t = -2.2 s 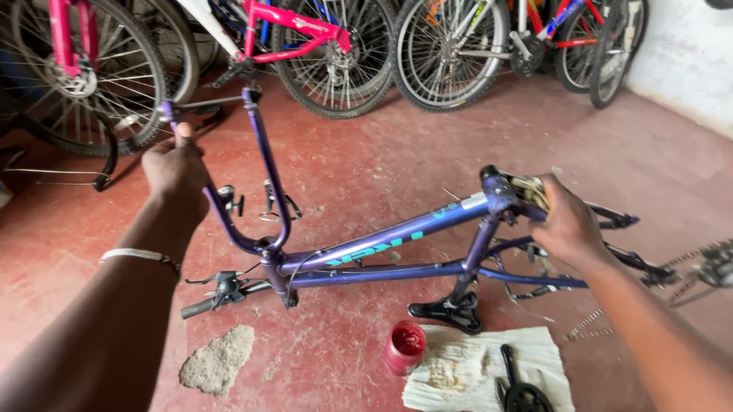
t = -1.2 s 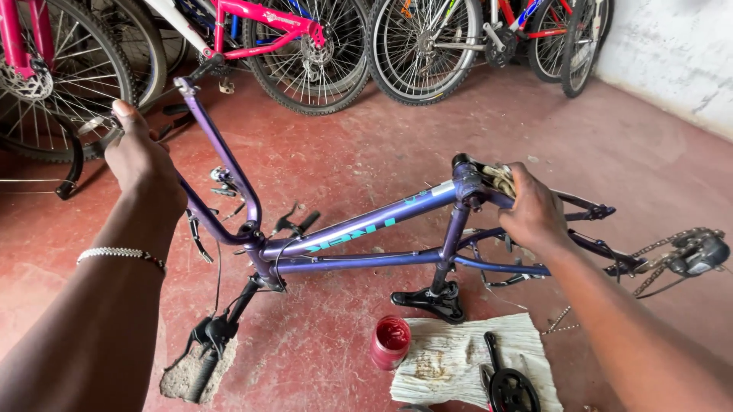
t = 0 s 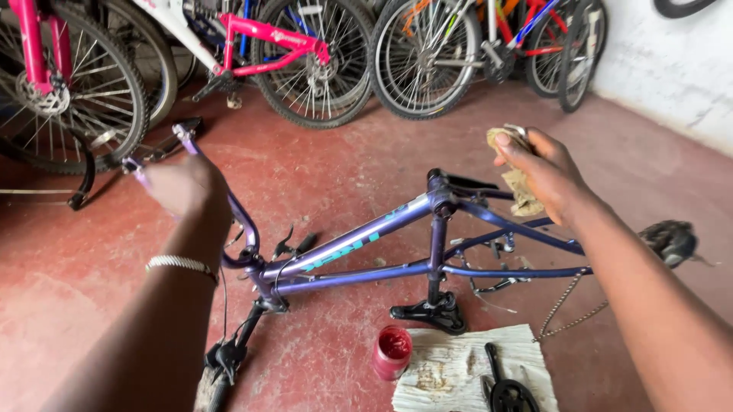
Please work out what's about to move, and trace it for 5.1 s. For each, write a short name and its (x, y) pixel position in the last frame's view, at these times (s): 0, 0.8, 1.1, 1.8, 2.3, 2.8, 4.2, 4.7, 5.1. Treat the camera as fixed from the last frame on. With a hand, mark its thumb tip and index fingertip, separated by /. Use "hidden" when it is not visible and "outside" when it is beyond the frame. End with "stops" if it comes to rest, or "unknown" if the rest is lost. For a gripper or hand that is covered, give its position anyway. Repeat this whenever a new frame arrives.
purple bicycle frame: (376, 230) (339, 216) stops
dirty beige rag: (517, 177) (525, 390) outside hidden hidden hidden hidden hidden hidden
black crank arm with chainring: (510, 395) (510, 395) (510, 395) (511, 390) (483, 313) (419, 248) (432, 203) (433, 196) (438, 203)
silver Allen key: (515, 134) hidden hidden hidden hidden (473, 260) (486, 210) (483, 216) (495, 217)
left hand: (190, 167)/(171, 173) (495, 399)/(494, 398) (484, 405)/(482, 409) (520, 401)/(512, 402) (454, 310)/(446, 316) (398, 281)/(387, 256) (417, 225)/(397, 218) (422, 217)/(395, 202) (434, 231)/(398, 225)
right hand: (497, 142)/(499, 145) (534, 335)/(530, 339) (535, 401)/(523, 410) outside/(513, 407) (532, 322)/(520, 327) (463, 237)/(457, 241) (451, 199)/(465, 225) (452, 208)/(458, 231) (456, 216)/(476, 218)

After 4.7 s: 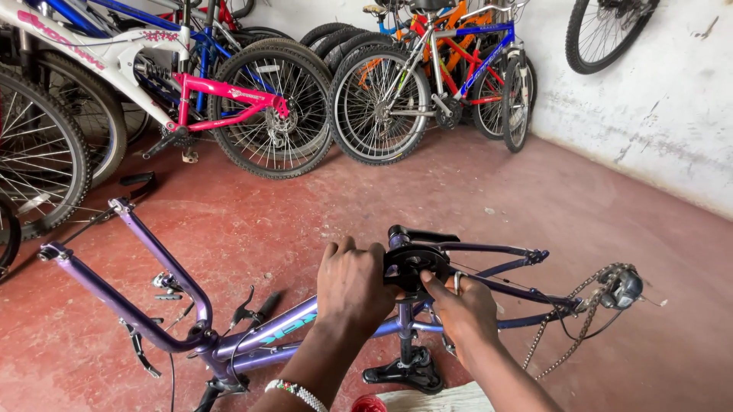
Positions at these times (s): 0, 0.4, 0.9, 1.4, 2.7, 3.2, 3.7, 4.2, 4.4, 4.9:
black crank arm with chainring: (410, 267) (416, 271) (417, 265) (414, 264) (423, 275) stops
silver Allen key: (457, 283) (468, 282) (461, 283) (465, 283) (448, 302) (430, 324) (429, 318) (436, 310) (431, 311) (426, 311)
left hand: (401, 289)/(375, 276) (414, 301)/(379, 296) (409, 292)/(382, 288) (390, 292)/(408, 293) (403, 288)/(403, 278) (407, 299)/(403, 288) (407, 297)/(412, 285) (412, 283)/(421, 285) (411, 282)/(422, 287) (406, 285)/(415, 292)
right hand: (428, 277)/(435, 298) (433, 284)/(450, 283) (424, 286)/(443, 297) (458, 291)/(456, 307) (467, 302)/(448, 297) (436, 347)/(427, 359) (439, 337)/(425, 346) (438, 328)/(426, 339) (438, 328)/(425, 339) (431, 323)/(420, 341)

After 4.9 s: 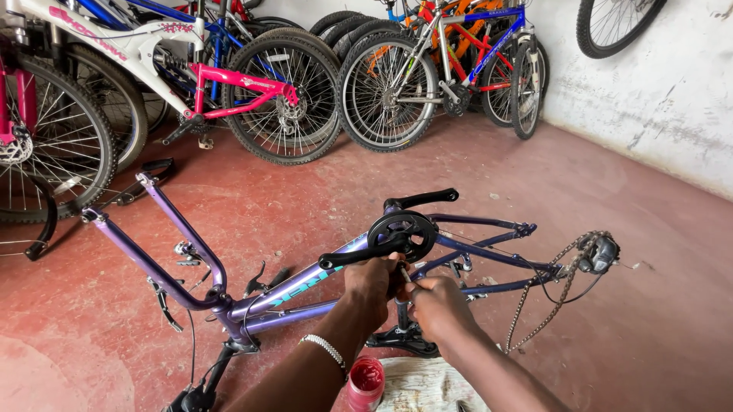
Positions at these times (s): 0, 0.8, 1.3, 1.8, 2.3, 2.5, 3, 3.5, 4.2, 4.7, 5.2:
silver Allen key: (407, 277) (409, 268) (409, 279) (416, 273) (412, 267) (415, 285) (416, 276) (416, 284) (417, 280) (417, 290) (412, 303)
left hand: (391, 255)/(398, 261) (390, 255)/(403, 262) (401, 259)/(407, 279) (406, 264)/(414, 265) (401, 261)/(415, 275) (402, 261)/(413, 274) (410, 260)/(414, 272) (408, 260)/(418, 271) (410, 258)/(418, 276) (417, 263)/(414, 277) (419, 258)/(413, 281)
right hand: (411, 288)/(401, 305) (413, 288)/(393, 296) (411, 294)/(396, 309) (420, 289)/(403, 298) (414, 276)/(401, 289) (424, 268)/(409, 278) (412, 283)/(419, 298) (421, 281)/(412, 287) (414, 285)/(406, 296) (434, 270)/(422, 290) (415, 302)/(416, 306)

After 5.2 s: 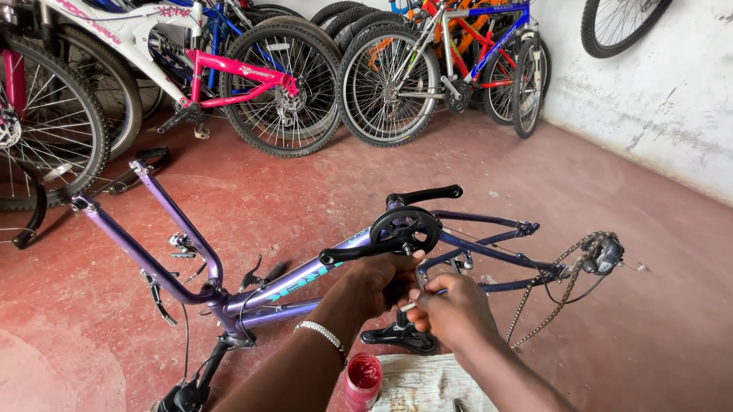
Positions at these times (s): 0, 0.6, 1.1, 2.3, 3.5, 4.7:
silver Allen key: (412, 298) (415, 286) (421, 274) (414, 282) (417, 285) (409, 283)
left hand: (419, 253)/(413, 275) (410, 257)/(414, 271) (414, 272)/(425, 275) (413, 277)/(415, 283) (422, 262)/(411, 279) (415, 266)/(408, 276)
right hand: (416, 296)/(417, 300) (439, 264)/(415, 287) (426, 292)/(422, 298) (411, 316)/(396, 320) (409, 324)/(395, 325) (408, 312)/(408, 325)

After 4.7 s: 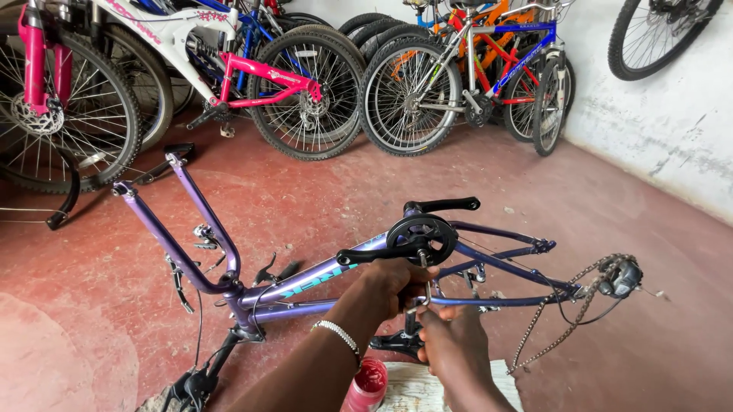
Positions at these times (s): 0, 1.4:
right hand: (427, 313)/(425, 326) (431, 309)/(414, 305)

